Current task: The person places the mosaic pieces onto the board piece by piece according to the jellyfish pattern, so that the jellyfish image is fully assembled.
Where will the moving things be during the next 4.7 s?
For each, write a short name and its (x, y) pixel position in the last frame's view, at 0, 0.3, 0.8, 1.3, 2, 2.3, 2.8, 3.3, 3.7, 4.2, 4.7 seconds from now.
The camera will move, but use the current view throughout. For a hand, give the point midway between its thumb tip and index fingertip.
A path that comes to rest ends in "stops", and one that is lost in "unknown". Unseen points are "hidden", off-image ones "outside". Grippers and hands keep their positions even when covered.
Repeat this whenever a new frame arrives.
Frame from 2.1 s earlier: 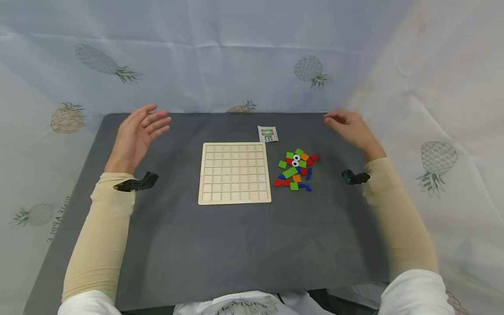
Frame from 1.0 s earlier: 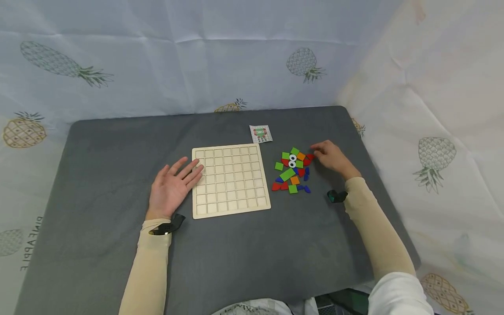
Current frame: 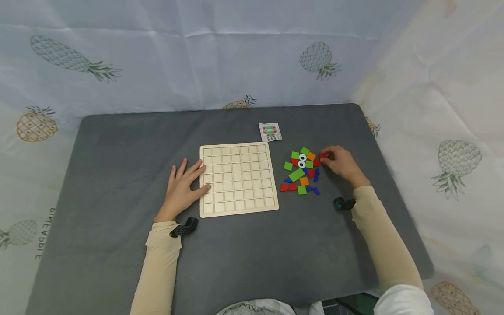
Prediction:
red quarter-circle tile: (321, 157) (323, 154) (309, 141) (292, 133) (271, 137) (265, 142) (256, 150) (252, 155) stops
right hand: (323, 157) (326, 152) (314, 140) (296, 132) (275, 136) (268, 140) (258, 149) (254, 153) (254, 156) (255, 153) (285, 134)

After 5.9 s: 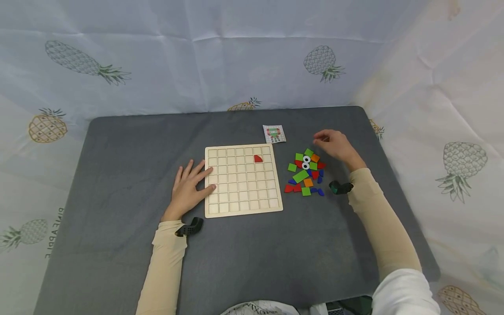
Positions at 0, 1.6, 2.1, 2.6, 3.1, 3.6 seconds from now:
green square tile: (309, 152) (307, 147) (299, 136) (289, 130) (273, 128) (261, 129)
right hand: (316, 139) (311, 146) (303, 133) (291, 125) (274, 123) (262, 124)

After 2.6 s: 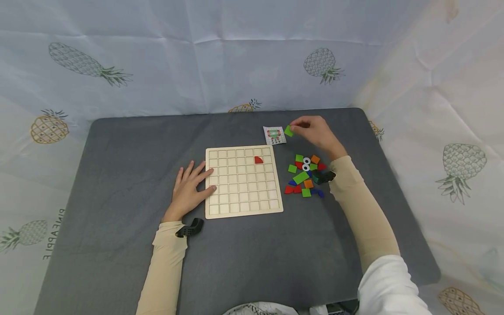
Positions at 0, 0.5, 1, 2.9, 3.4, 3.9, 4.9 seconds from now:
green square tile: (289, 131) (274, 130) (262, 131) (249, 157) stops
right hand: (291, 127) (275, 125) (262, 126) (247, 153) (247, 156) (246, 156) (261, 151)

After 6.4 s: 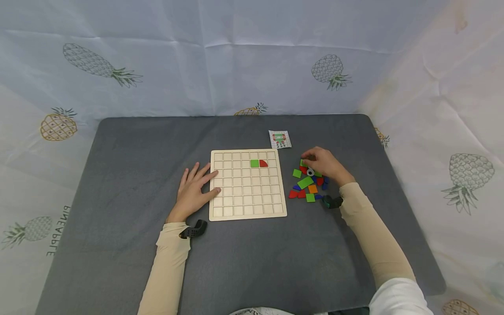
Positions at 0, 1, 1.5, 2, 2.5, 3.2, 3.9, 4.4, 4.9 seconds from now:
green square tile: (303, 163) (303, 161) (300, 155) (294, 145) (284, 141) (267, 139) (257, 139) (251, 144) (247, 149)
right hand: (303, 160) (306, 160) (302, 152) (296, 142) (286, 137) (268, 135) (257, 136) (251, 141) (247, 147)

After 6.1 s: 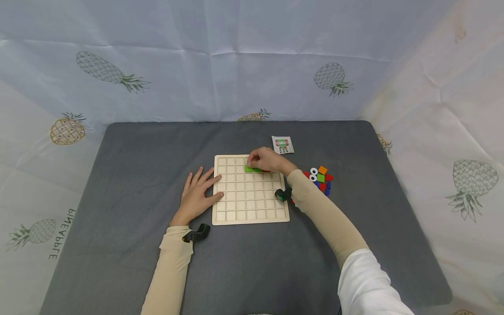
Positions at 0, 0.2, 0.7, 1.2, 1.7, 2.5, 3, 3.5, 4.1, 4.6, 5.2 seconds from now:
green square tile: (299, 178) (299, 178) (299, 178) (299, 178) (299, 178) (299, 178) (299, 178) (300, 178) (297, 174) (278, 162) (256, 156)
right hand: (247, 166) (247, 167) (247, 166) (255, 159) (276, 158) (300, 162) (298, 176) (298, 179) (296, 176) (278, 164) (255, 158)

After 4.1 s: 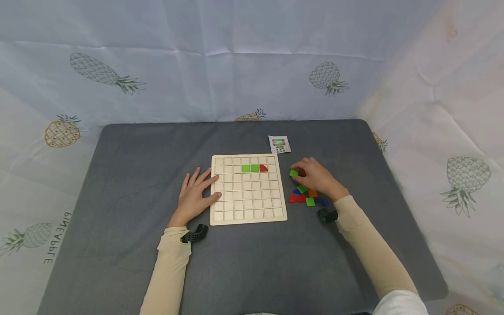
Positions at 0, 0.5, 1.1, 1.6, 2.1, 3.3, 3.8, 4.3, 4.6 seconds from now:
green square tile: (294, 173) (275, 162) (253, 156) (241, 158) (237, 163) (237, 169) stops
right hand: (293, 175) (275, 164) (251, 158) (238, 160) (234, 164) (233, 170) (243, 167) (284, 161) (300, 164)

